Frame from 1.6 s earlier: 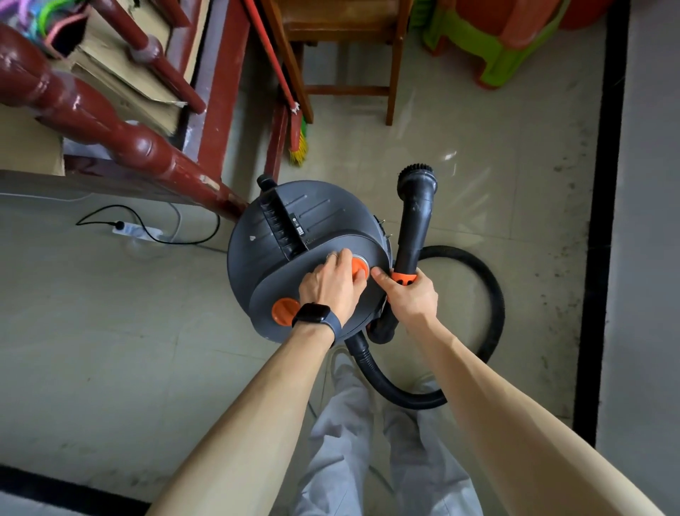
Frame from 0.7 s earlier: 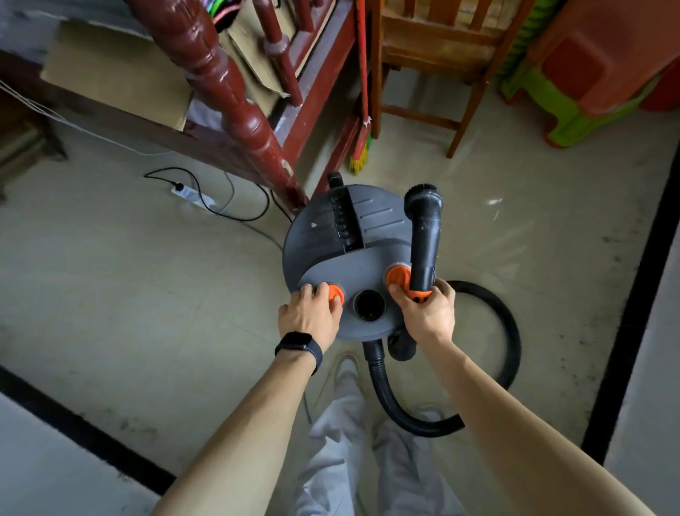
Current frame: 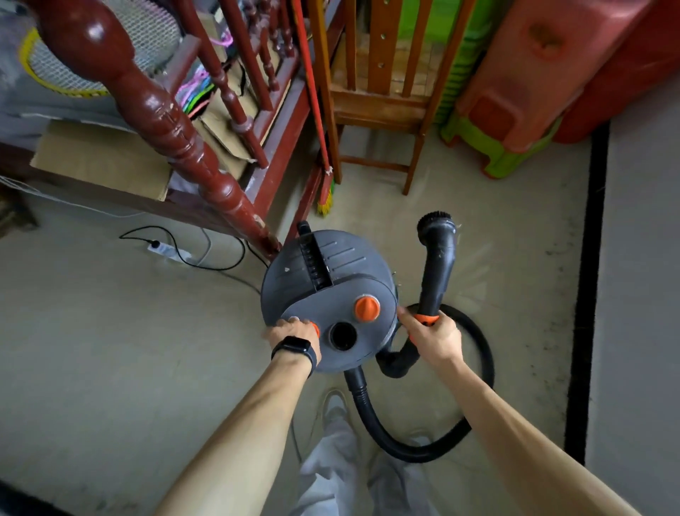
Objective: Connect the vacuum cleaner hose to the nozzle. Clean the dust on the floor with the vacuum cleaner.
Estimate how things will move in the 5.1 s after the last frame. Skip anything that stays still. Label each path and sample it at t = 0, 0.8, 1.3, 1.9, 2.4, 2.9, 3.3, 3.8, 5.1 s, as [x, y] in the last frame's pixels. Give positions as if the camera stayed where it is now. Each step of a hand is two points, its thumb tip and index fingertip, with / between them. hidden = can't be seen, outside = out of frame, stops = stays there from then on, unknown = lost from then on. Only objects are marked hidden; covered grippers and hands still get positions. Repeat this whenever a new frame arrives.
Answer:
black vacuum hose with brush nozzle: [428, 306] outside outside outside outside outside [595, 160] [530, 189] [540, 183]
left hand: [307, 345]/[302, 325] outside [677, 298]/[675, 291] [667, 200]/[668, 192] outside [673, 138]/[673, 128] [589, 162]/[587, 158] [527, 190]/[525, 185] [528, 188]/[525, 183]

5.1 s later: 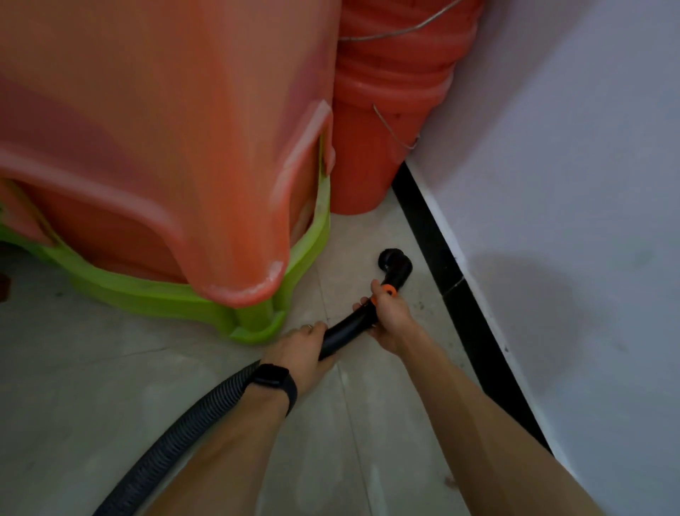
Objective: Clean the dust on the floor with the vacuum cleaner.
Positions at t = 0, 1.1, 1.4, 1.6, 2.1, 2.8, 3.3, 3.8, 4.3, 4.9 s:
black vacuum hose with brush nozzle: [356, 322] [385, 299] [338, 312] [315, 328] [331, 356] [362, 329] [377, 330] [347, 351] [305, 397] [350, 370]
left hand: [337, 350]/[325, 334] [386, 319]/[367, 322] [337, 337]/[316, 336] [307, 362]/[296, 339] [302, 380]/[306, 356] [342, 359]/[341, 335] [377, 358]/[376, 340] [321, 376]/[321, 354] [276, 426]/[278, 395] [322, 400]/[319, 378]
right hand: [371, 284]/[367, 292] [394, 268]/[394, 268] [350, 274]/[350, 272] [324, 288]/[326, 289] [348, 316]/[348, 322] [371, 292]/[368, 301] [387, 289]/[390, 299] [360, 312]/[366, 318] [329, 357]/[333, 358] [360, 327]/[363, 332]

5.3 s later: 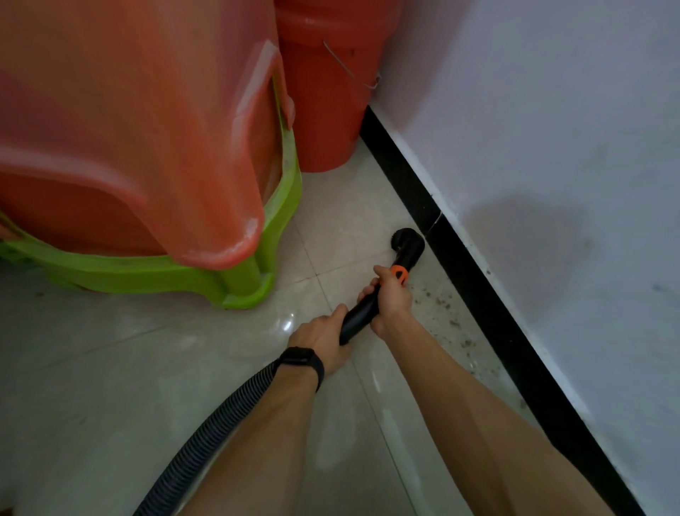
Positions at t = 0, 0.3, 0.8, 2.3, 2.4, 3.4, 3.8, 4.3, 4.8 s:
black vacuum hose with brush nozzle: [362, 313] [371, 314] [363, 277] [312, 370] [310, 372] [371, 320] [363, 317] [374, 345] [373, 339]
left hand: [347, 337]/[342, 321] [355, 335]/[350, 316] [352, 312]/[344, 299] [284, 400]/[282, 379] [281, 401]/[280, 379] [351, 346]/[344, 329] [345, 343]/[340, 330] [353, 365]/[347, 349] [346, 363]/[343, 344]
right hand: [368, 273]/[375, 280] [379, 281]/[389, 285] [370, 237]/[372, 248] [336, 327]/[339, 333] [337, 328]/[339, 332] [394, 275]/[389, 284] [385, 278]/[382, 283] [408, 312]/[404, 315] [398, 304]/[398, 306]

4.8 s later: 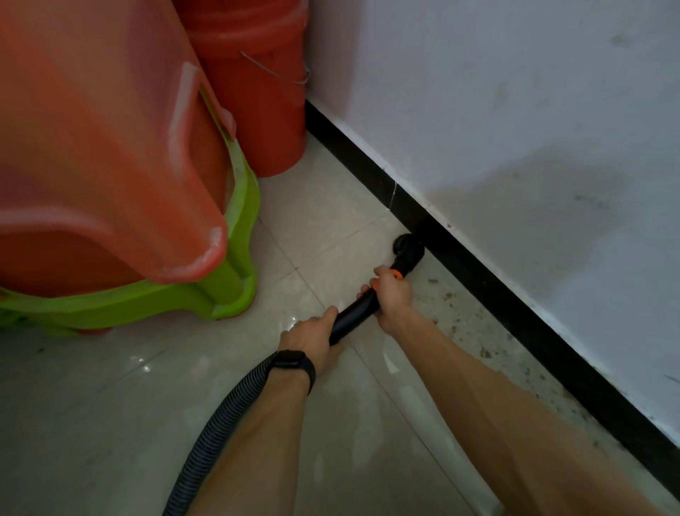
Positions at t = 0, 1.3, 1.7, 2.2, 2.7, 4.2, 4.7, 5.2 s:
black vacuum hose with brush nozzle: [358, 312] [364, 346] [365, 314] [332, 358] [329, 389] [367, 323] [348, 406] [371, 440]
left hand: [338, 340]/[331, 323] [344, 369]/[339, 350] [347, 343]/[342, 329] [305, 389]/[300, 375] [303, 416]/[298, 393] [349, 354]/[343, 343] [327, 455]/[319, 431] [335, 485]/[332, 448]
right hand: [373, 275]/[374, 276] [388, 304]/[391, 307] [376, 270]/[379, 275] [355, 316]/[360, 324] [354, 347]/[361, 348] [381, 275]/[382, 285] [378, 355]/[379, 369] [409, 394]/[415, 409]

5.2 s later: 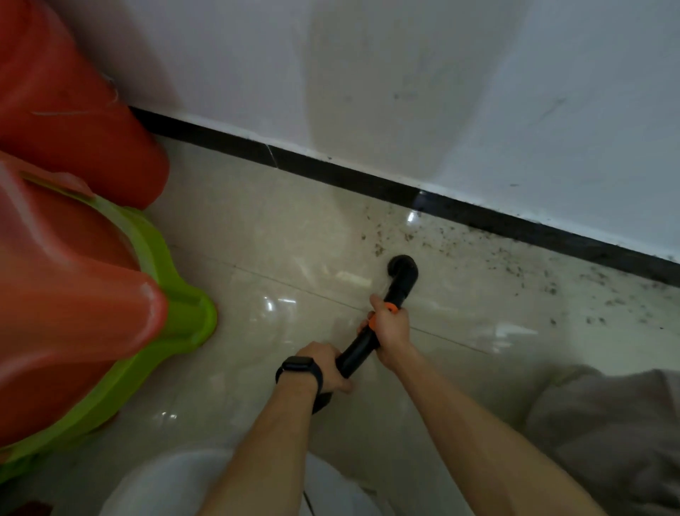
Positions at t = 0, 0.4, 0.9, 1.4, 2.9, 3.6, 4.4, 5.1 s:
black vacuum hose with brush nozzle: [361, 346] [328, 348] [363, 332] [342, 331] [357, 329] [377, 333] [372, 303] [372, 293]
left hand: [354, 387]/[341, 368] [327, 390]/[312, 371] [362, 373]/[340, 351] [347, 361]/[333, 362] [355, 352]/[342, 347] [376, 353]/[358, 334] [373, 321]/[357, 304] [380, 304]/[370, 306]
right hand: [369, 301]/[379, 308] [335, 297]/[345, 305] [371, 283]/[378, 291] [343, 281]/[351, 287] [365, 272]/[369, 282] [392, 278]/[394, 288] [384, 250]/[386, 261] [374, 244]/[385, 249]

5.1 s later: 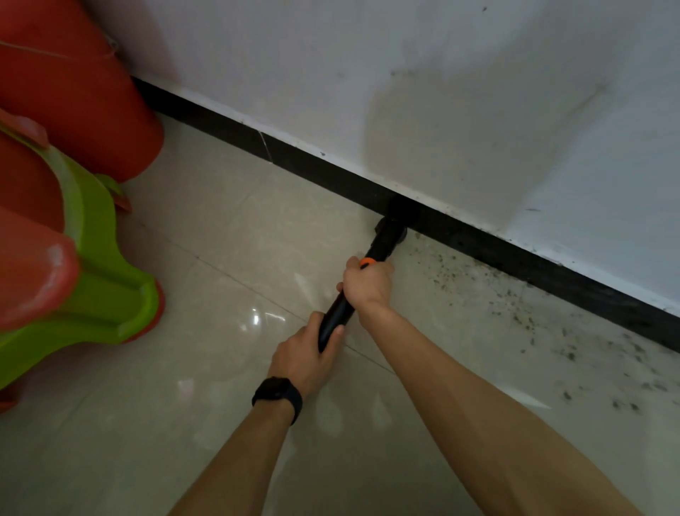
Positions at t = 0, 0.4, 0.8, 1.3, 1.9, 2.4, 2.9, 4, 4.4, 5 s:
black vacuum hose with brush nozzle: [339, 313] [376, 328] [354, 317] [344, 364] [383, 382] [356, 349] [376, 356] [394, 346] [410, 342] [382, 329]
left hand: [342, 327]/[331, 328] [374, 351]/[354, 337] [349, 340]/[332, 326] [331, 388]/[321, 358] [367, 405]/[356, 370] [349, 374]/[334, 346] [367, 382]/[351, 350] [385, 368]/[367, 343] [403, 364]/[384, 333] [377, 352]/[359, 330]
right hand: [354, 257]/[368, 265] [398, 283]/[409, 288] [371, 267]/[376, 274] [377, 322]/[383, 332] [415, 342]/[423, 350] [382, 303]/[389, 308] [402, 313]/[409, 317] [419, 306]/[422, 309] [435, 300]/[437, 304] [409, 285]/[414, 292]

